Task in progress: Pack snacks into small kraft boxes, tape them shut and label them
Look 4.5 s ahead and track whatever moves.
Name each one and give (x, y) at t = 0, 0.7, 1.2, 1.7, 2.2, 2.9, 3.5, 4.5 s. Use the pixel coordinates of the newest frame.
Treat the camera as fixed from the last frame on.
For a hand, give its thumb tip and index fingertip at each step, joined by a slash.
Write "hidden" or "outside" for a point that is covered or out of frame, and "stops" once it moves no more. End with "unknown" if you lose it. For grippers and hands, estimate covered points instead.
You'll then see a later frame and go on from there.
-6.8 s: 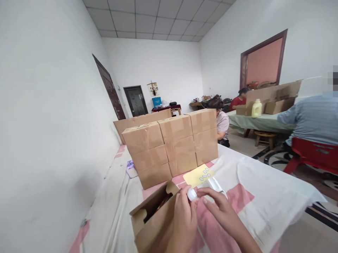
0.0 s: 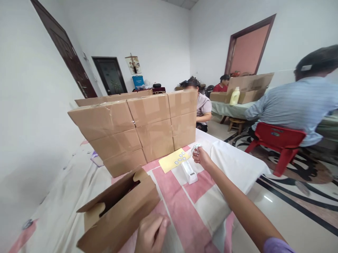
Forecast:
small clear tape roll: (196, 150) (175, 166) (171, 169) (161, 170) (170, 170) (174, 183) (172, 186) (147, 183)
left hand: (164, 221)/(167, 234) (172, 171)/(174, 169) (166, 165)/(172, 171) (162, 165)/(168, 174) (171, 172)/(171, 179) (170, 184)/(174, 178) (160, 189)/(167, 180) (150, 182)/(158, 177)
right hand: (195, 148)/(196, 152) (174, 166)/(175, 169) (168, 184)/(166, 174) (168, 190)/(166, 191) (176, 179)/(172, 176) (186, 180)/(187, 179) (189, 181)/(190, 175) (160, 201)/(160, 183)

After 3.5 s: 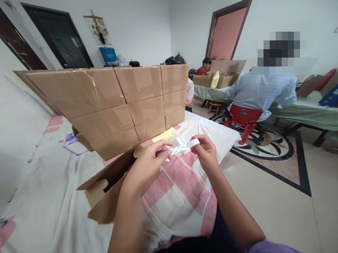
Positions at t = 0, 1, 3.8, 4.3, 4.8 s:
small clear tape roll: (180, 149) (148, 151) (201, 130) stops
left hand: (171, 150)/(174, 145) (160, 147)/(166, 143) unknown
right hand: (193, 143)/(193, 139) (167, 164)/(164, 151) (206, 132)/(204, 130) (206, 132)/(204, 131) (203, 132)/(202, 133)

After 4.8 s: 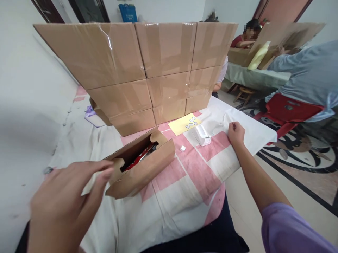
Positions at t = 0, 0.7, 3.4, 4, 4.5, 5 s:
small kraft snack box: (142, 163) (153, 171) (135, 174) (145, 165) (156, 158) (167, 158)
small clear tape roll: (228, 123) (234, 139) (218, 127) (221, 130) (220, 128) hidden
right hand: (231, 125)/(229, 126) (180, 166)/(174, 149) (222, 125)/(219, 129) (223, 131)/(222, 127) (222, 129)/(221, 127) unknown

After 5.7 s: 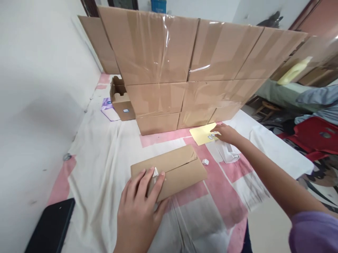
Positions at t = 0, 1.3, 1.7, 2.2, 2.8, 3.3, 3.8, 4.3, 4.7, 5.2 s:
small kraft snack box: (170, 174) (168, 174) (168, 172) (171, 175) (171, 178) (173, 184) (175, 182) (179, 184) (186, 188) (175, 186)
blue-edged label sticker: hidden hidden hidden (221, 135) (191, 180) (176, 175) (212, 152) (211, 159) (211, 168) (188, 178)
left hand: (162, 192)/(162, 174) (160, 194)/(163, 175) (162, 193)/(163, 175) (165, 192)/(165, 175) (165, 193)/(164, 176) (166, 196)/(164, 176) (166, 198)/(153, 175) (157, 193)/(155, 184) (152, 194)/(158, 193) (152, 195)/(156, 195)
right hand: (218, 135)/(212, 133) (221, 139)/(220, 137) (220, 139)/(220, 137) (221, 137)/(223, 136) (190, 176)/(197, 175) (176, 171)/(180, 172) (212, 153)/(215, 155) (211, 160)/(211, 153) (210, 170)/(210, 164) (190, 180)/(183, 176)

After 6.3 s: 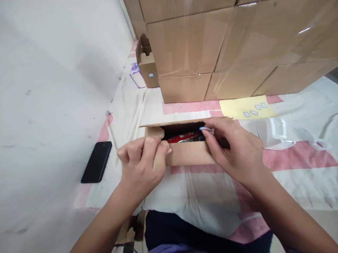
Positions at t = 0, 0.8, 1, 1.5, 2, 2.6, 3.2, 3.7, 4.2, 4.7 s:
blue-edged label sticker: (205, 129) (206, 130) (208, 128) (205, 128) (200, 129) (195, 129) (197, 130) (194, 130) (191, 132) hidden
left hand: (165, 146)/(163, 149) (160, 158)/(162, 164) (160, 162)/(163, 167) (161, 151)/(159, 155) (165, 131)/(164, 137) (155, 148)/(157, 156) (163, 151)/(166, 153) (172, 135)/(173, 138) (174, 135)/(170, 127) (174, 128)/(169, 126)
right hand: (208, 133)/(201, 122) (211, 132)/(204, 122) (213, 132)/(204, 122) (213, 133)/(203, 122) (211, 136)/(197, 132) (203, 133)/(193, 126) (204, 134)/(194, 126) (208, 138)/(195, 132) (203, 139)/(191, 133) (208, 132)/(195, 133)

